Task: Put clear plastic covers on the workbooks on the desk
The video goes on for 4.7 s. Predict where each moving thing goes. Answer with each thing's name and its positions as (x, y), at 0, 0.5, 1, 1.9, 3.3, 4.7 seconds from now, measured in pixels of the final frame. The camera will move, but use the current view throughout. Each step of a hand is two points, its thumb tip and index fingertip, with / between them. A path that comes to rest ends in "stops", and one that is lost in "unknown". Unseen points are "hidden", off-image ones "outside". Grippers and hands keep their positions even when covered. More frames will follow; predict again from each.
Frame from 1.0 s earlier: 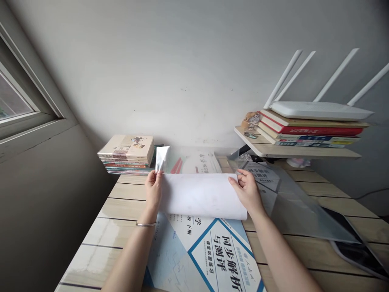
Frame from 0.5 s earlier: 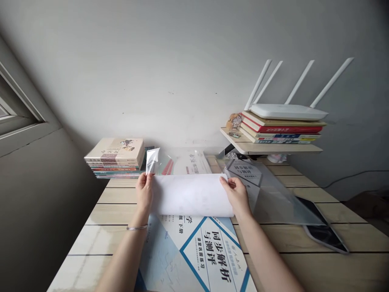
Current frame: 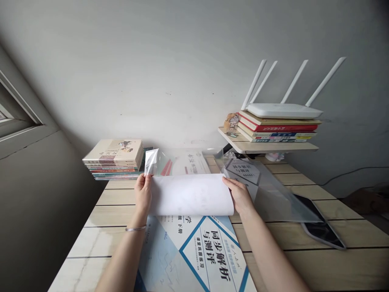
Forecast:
left hand: (148, 175)/(152, 178) (149, 174)/(152, 177) (150, 174)/(153, 178) (150, 177)/(152, 175) (151, 188)/(152, 191) (149, 189)/(151, 188)
right hand: (221, 178)/(220, 180) (218, 179)/(219, 183) (222, 180)/(216, 180) (218, 184)/(219, 187) (204, 188)/(207, 178) (216, 179)/(213, 170)

